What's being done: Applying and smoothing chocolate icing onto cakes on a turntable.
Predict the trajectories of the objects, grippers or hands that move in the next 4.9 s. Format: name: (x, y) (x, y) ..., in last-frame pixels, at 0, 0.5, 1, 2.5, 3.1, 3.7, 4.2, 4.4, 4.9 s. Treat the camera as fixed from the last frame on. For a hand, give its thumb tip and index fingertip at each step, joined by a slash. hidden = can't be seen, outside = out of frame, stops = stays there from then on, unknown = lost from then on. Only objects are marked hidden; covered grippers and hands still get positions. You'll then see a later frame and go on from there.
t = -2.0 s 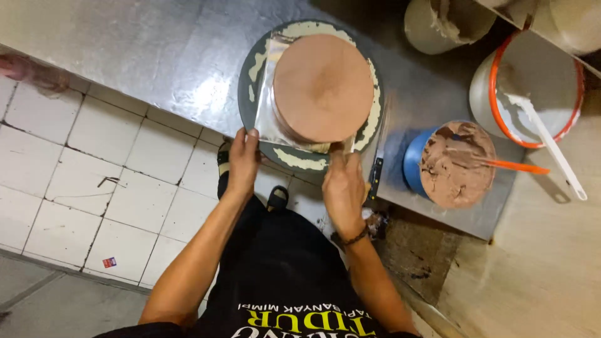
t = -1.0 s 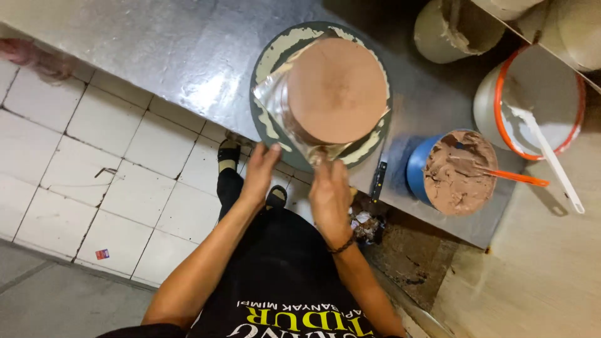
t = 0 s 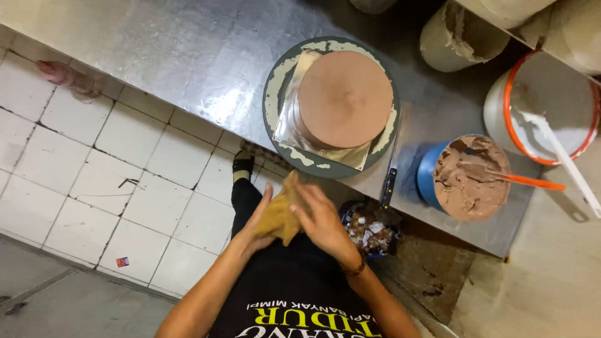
light brown iced cake on silver board: (344, 100) (344, 100) (334, 106) (310, 165) (232, 22) outside outside outside outside
mustard yellow cloth: (280, 214) (235, 81) (245, 68) stops
left hand: (268, 180)/(290, 189) (234, 96)/(196, 76) (270, 95)/(269, 91) (237, 165)/(254, 153) (155, 10)/(176, 4) outside outside outside outside
right hand: (293, 207)/(293, 185) (390, 173)/(392, 162) (386, 127)/(394, 121) (346, 201)/(343, 172) (271, 89)/(289, 45) outside outside outside outside

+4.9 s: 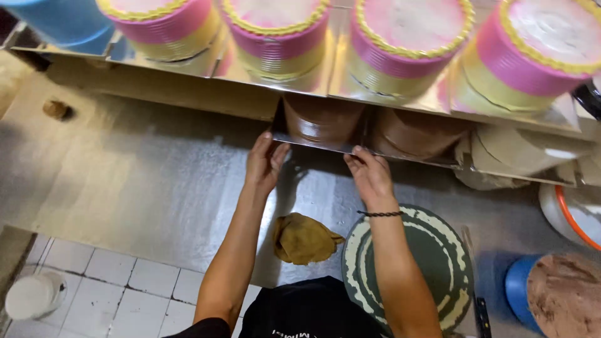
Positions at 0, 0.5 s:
left hand: (267, 136)/(267, 135) (257, 143)/(273, 142)

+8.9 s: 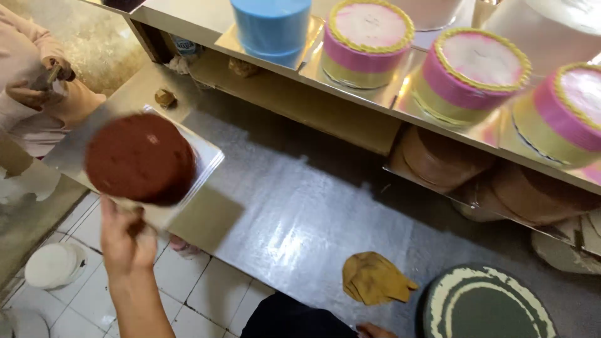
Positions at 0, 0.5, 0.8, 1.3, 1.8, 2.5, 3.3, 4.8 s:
worn green cake turntable: (488, 317) (488, 317) (488, 317) (488, 317) (488, 317) (465, 319) (497, 315) (497, 315)
mustard yellow cloth: (377, 279) (377, 279) (377, 279) (377, 279) (377, 279) (377, 279) (399, 328) (369, 280)
dark chocolate sponge cake on silver board: (141, 160) (390, 286) outside outside (514, 335) (487, 325) (512, 321) (512, 321)
left hand: (140, 220)/(113, 172) (367, 318)/(364, 271) outside/(473, 330) outside/(479, 313) (477, 310)/(478, 297) (467, 278)/(466, 273) (389, 335)/(379, 321) (390, 289)/(381, 277)
right hand: (362, 336)/(356, 326) outside/(447, 317) outside outside outside outside unknown

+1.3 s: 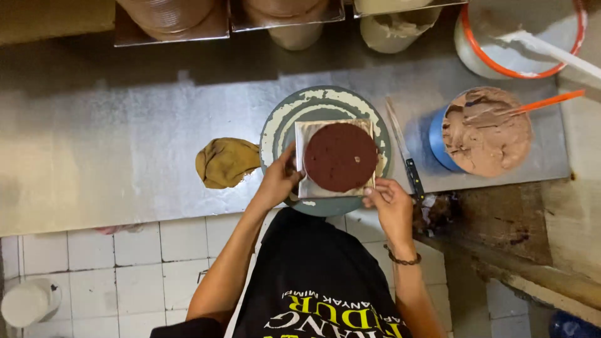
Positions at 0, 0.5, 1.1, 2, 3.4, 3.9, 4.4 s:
worn green cake turntable: (325, 150) (325, 150) (310, 157) (338, 137) stops
mustard yellow cloth: (226, 161) (226, 161) (226, 161) (254, 195) (207, 168) (210, 150) (212, 132)
dark chocolate sponge cake on silver board: (340, 157) (337, 148) (316, 152) (340, 136) stops
left hand: (304, 177)/(295, 145) (287, 143)/(289, 131) (275, 117)/(278, 113) (236, 205)/(233, 198) (218, 166)/(208, 160) unknown
right hand: (368, 192)/(375, 182) (371, 182)/(377, 172) (356, 184)/(357, 186) unknown

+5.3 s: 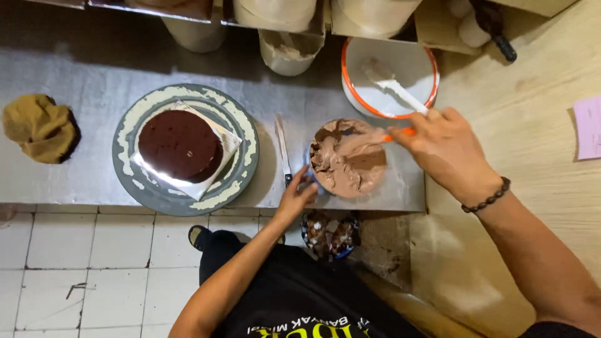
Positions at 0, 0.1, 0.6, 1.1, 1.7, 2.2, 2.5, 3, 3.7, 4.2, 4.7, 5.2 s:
mustard yellow cloth: (39, 128) (39, 128) (39, 128) (39, 128) (39, 128) (39, 128) (39, 128) (39, 128) (39, 128) (39, 128) (39, 128) (48, 143)
orange-handled spatula: (380, 139) (371, 143) (357, 114) (365, 126) (342, 160) (334, 143) (227, 140) (331, 137) (357, 189) (325, 154) (245, 128) (384, 187)
left hand: (320, 187)/(310, 168) (325, 184)/(312, 163) (312, 173)/(301, 152) (317, 182)/(306, 161) (304, 186)/(298, 161) (286, 213)/(293, 195) (242, 233)/(252, 214) (254, 241)/(266, 219) (315, 208)/(305, 174) (286, 224)/(291, 198) (167, 227)/(176, 215) (37, 159)/(3, 135)
right hand: (410, 133)/(397, 133) (393, 138)/(386, 138) (374, 112)/(374, 110) (392, 120)/(379, 122) (359, 162)/(355, 159) (348, 157)/(340, 146) (249, 154)/(246, 145) (354, 157)/(346, 144) (376, 197)/(369, 190) (334, 172)/(335, 154) (269, 147)/(249, 133) (394, 179)/(406, 171)

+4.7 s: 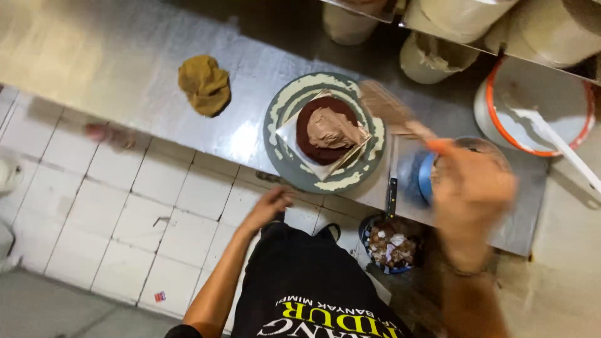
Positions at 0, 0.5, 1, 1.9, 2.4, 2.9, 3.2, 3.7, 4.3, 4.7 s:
mustard yellow cloth: (204, 85) (216, 104) (236, 159) (211, 184) (198, 104) (197, 98) stops
orange-handled spatula: (423, 134) (509, 225) (521, 217) stops
black-handled palette knife: (393, 174) (393, 174) (393, 174) (393, 174) (393, 174) (393, 174) (379, 176) (389, 168) (384, 145) (380, 154)
left hand: (288, 199)/(293, 190) (211, 115)/(200, 92) (244, 172)/(240, 175) (185, 175)/(208, 169) (225, 124)/(189, 95) (220, 135)/(209, 123) (241, 161)/(233, 150) (265, 167)/(257, 158) (276, 115)/(279, 105) (283, 110)/(283, 109)
right hand: (452, 158)/(440, 141) (527, 220)/(545, 216) (337, 242)/(335, 239) (224, 222)/(212, 198) (309, 255)/(307, 243) (361, 246)/(366, 230) (374, 202)/(387, 190) (382, 190)/(394, 179) (355, 170)/(361, 166) (353, 174)/(357, 171)

